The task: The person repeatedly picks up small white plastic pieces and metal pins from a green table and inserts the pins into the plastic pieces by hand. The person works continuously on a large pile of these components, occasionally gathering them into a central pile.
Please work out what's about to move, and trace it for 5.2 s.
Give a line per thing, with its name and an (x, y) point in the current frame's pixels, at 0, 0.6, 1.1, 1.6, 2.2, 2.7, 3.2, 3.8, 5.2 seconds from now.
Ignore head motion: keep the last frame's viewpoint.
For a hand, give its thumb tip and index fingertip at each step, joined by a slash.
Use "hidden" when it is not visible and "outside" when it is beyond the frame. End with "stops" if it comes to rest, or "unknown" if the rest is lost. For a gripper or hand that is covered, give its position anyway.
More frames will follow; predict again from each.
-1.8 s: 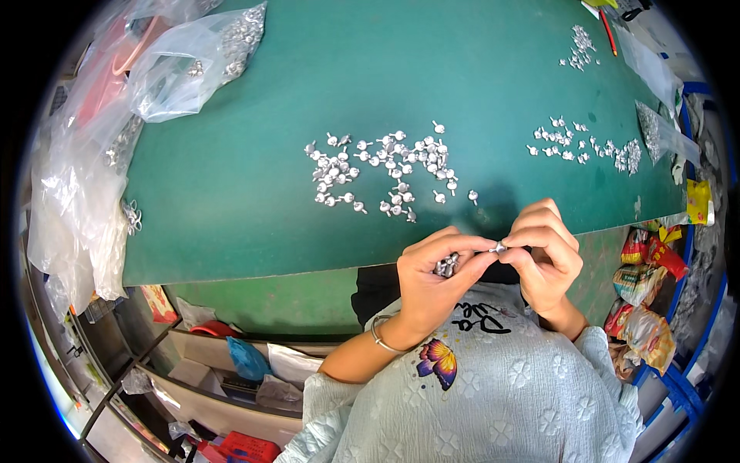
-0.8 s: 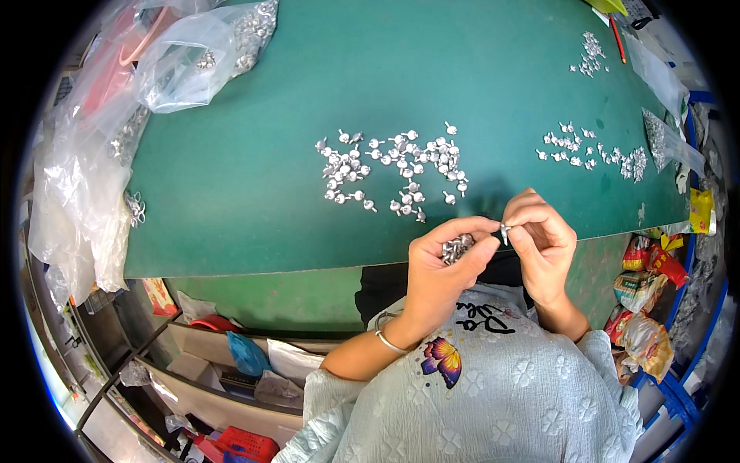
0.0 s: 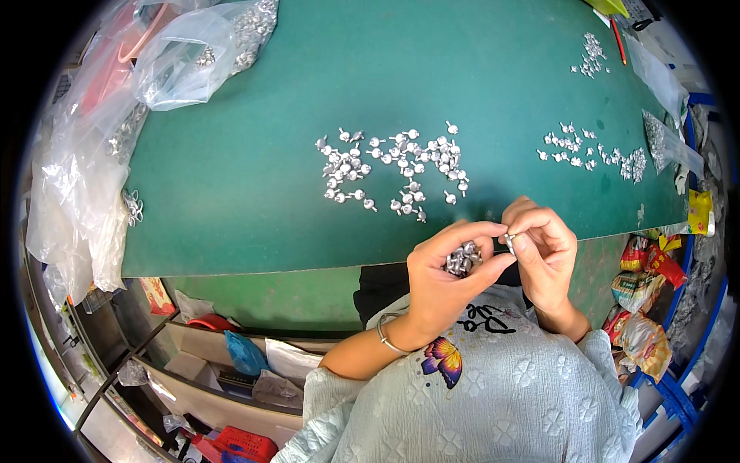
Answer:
handful of small silver pieces: (462, 259) (460, 254) (444, 248) (378, 248) (384, 244) (389, 251) (406, 261) (396, 268) (392, 270)
small silver piece with pin: (509, 241) (507, 240) (458, 222) hidden hidden hidden hidden hidden hidden
small silver piece with pin: hidden hidden hidden hidden (425, 158) (524, 142) hidden hidden hidden
small silver piece with pin: hidden hidden hidden hidden hidden hidden (420, 168) (533, 119) hidden
left hand: (505, 260)/(500, 230) (505, 249)/(498, 231) (444, 215)/(462, 229) (360, 209)/(386, 232) (386, 211)/(408, 202) (379, 205)/(407, 222) (381, 214)/(390, 238) (381, 218)/(385, 265) (386, 218)/(412, 234)
right hand: (511, 239)/(511, 231) (511, 234)/(503, 234) (488, 209)/(484, 213) (446, 187)/(448, 164) (434, 166)/(435, 155) (530, 149)/(533, 147) (431, 177)/(435, 164) (533, 124)/(537, 117) (409, 138)/(403, 128)

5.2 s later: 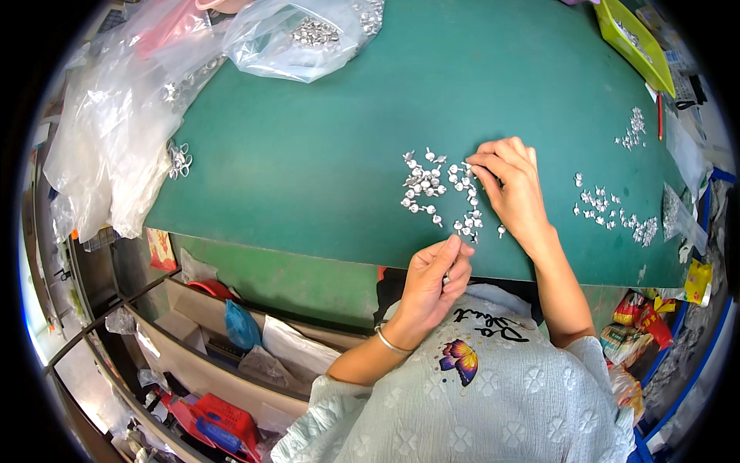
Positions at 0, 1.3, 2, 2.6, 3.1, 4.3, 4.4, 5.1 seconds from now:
handful of small silver pieces: (445, 279) (456, 274) (464, 283) (468, 289) (470, 297) (472, 301) (473, 300) (468, 247)
small silver piece with pin: (467, 164) (504, 260) (517, 271) (523, 283) (525, 292) (527, 294) (527, 293) (521, 228)
left hand: (449, 235)/(468, 253) (493, 265)/(498, 250) (503, 278)/(510, 264) (506, 287)/(511, 278) (510, 294)/(515, 285) (514, 301)/(513, 294) (515, 297)/(513, 289) (500, 244)/(502, 228)
right hand: (478, 171)/(477, 162) (502, 269)/(515, 256) (516, 276)/(526, 265) (519, 288)/(529, 275) (520, 298)/(530, 282) (530, 295)/(530, 284) (531, 291)/(530, 281) (528, 231)/(527, 228)

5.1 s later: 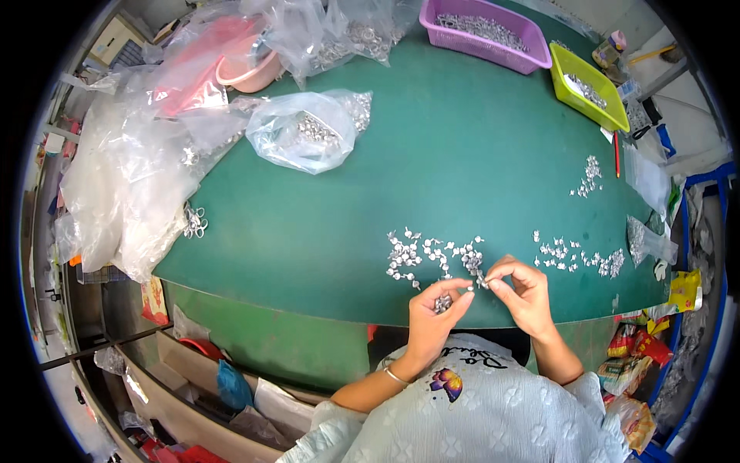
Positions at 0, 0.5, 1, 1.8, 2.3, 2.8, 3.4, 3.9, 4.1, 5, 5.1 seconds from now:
handful of small silver pieces: (442, 303) (453, 305) (457, 314) (465, 323) (467, 326) (407, 323) (441, 328) (418, 317) (427, 321) (383, 320) (380, 321)
small silver piece with pin: (483, 282) (491, 292) (496, 302) (504, 314) (506, 316) (532, 247) hidden hidden hidden hidden hidden
left hand: (469, 298)/(469, 285) (482, 301)/(484, 288) (492, 312)/(492, 294) (499, 323)/(497, 307) (499, 325)/(498, 308) (431, 312)/(427, 301) (459, 321)/(456, 307) (440, 304)/(439, 287) (449, 311)/(451, 297) (396, 299)/(400, 286) (393, 299)/(399, 288)
right hand: (489, 284)/(488, 282) (496, 295)/(499, 287) (500, 305)/(505, 296) (508, 315)/(513, 308) (510, 315)/(515, 308) (531, 251)/(536, 248) (487, 284)/(489, 276) (483, 255)/(488, 250) (477, 257)/(480, 253) (425, 293)/(414, 269) (431, 288)/(425, 270)

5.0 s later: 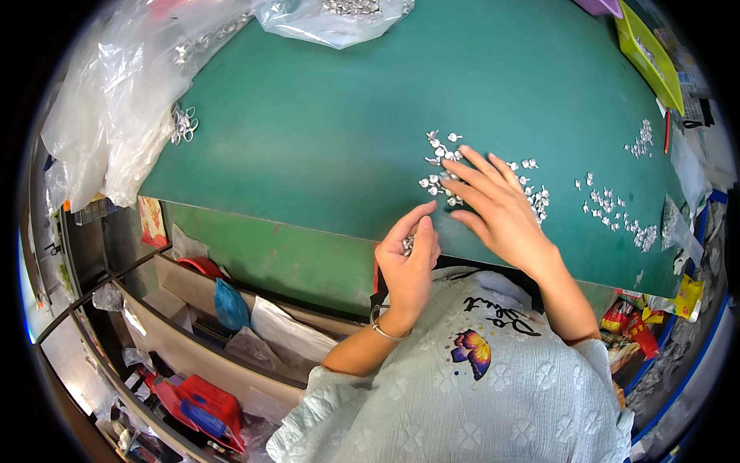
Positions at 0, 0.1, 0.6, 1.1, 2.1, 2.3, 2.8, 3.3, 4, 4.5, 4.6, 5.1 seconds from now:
handful of small silver pieces: (408, 243) (404, 244) (411, 241) (413, 244) (325, 50) (330, 32) hidden hidden hidden hidden hidden hidden
small silver piece with pin: hidden hidden (454, 159) (586, 181) hidden hidden hidden hidden hidden hidden hidden hidden
pile of round silver pinned pieces: (474, 179) (471, 182) (476, 181) (476, 181) (476, 181) (476, 181) (476, 181) (467, 180) (452, 173) stops
left hand: (428, 218)/(433, 203) (424, 218)/(431, 205) (427, 219)/(436, 208) (433, 219)/(444, 211) (302, 35)/(318, 16) (308, 21)/(322, 4) outside (430, 153)/(424, 122) (534, 222)/(545, 178) (602, 214)/(607, 183) (607, 217)/(613, 188) (599, 253)/(603, 239)
right hand: (462, 215)/(453, 184) (471, 211)/(467, 188) (463, 166)/(467, 161) (589, 189)/(593, 185) (546, 225)/(546, 222) (548, 224)/(547, 221) (549, 221)/(549, 218) (513, 196)/(535, 163) (646, 243)/(651, 235) (637, 219)/(636, 207) (632, 216)/(628, 202) (611, 216)/(617, 188)

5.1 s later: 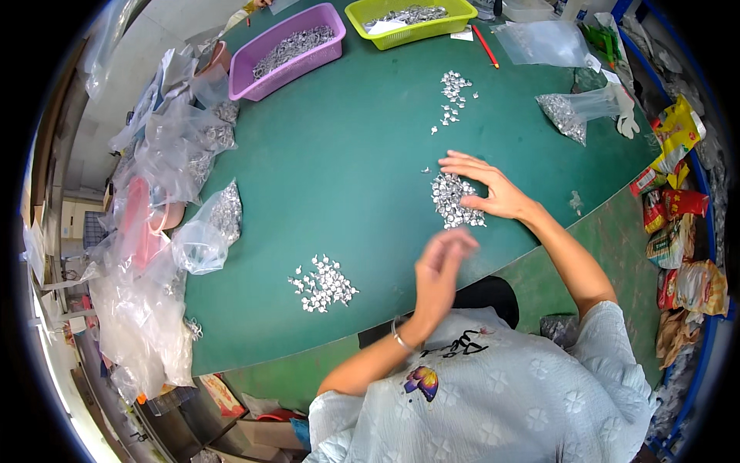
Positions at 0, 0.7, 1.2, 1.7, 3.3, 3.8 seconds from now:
handful of small silver pieces: hidden (472, 235) (467, 257) (465, 298) (456, 318) (450, 269)
small clear bag of silver pieces: (573, 112) (573, 112) (573, 112) (573, 112) (573, 112) (549, 120)
left hand: (459, 249)/(463, 231) (478, 268)/(502, 271) (460, 262)/(490, 256) (466, 267)/(492, 267) (468, 297)/(471, 312) (462, 240)/(471, 257)
right hand: (459, 203)/(446, 175) (474, 252)/(463, 222) (477, 284)/(465, 260) (474, 305)/(465, 291) (600, 115)/(606, 106) (577, 91)/(567, 83)

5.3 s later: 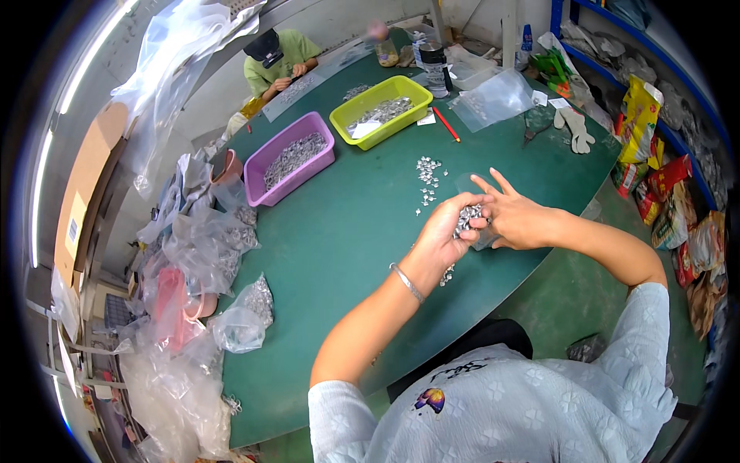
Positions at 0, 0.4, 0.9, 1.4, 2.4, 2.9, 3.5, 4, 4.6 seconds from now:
pile of small silver pieces: (447, 274) (447, 274) (447, 274) (447, 274) (447, 274) (438, 277) (451, 328) (460, 364) (484, 274)
handful of small silver pieces: (467, 219) (498, 194) hidden hidden hidden hidden hidden hidden hidden
small clear bag of silver pieces: (483, 231) (479, 232) (478, 232) (482, 227) (506, 187) stops
left hand: (479, 198)/(489, 199) (514, 182)/(518, 190) (484, 216)/(473, 217) (493, 189)/(495, 197) (440, 286)/(448, 269) (468, 330)/(487, 328) (476, 330)/(494, 315) (467, 347)/(475, 355) (500, 251)/(511, 263)
right hand: (501, 249)/(492, 234) (502, 245)/(491, 240) (505, 248)/(509, 244) (508, 239)/(509, 237) (528, 174)/(515, 159) (434, 292)/(421, 277) (470, 361)/(459, 353) (527, 215)/(532, 192) (531, 191)/(528, 191)

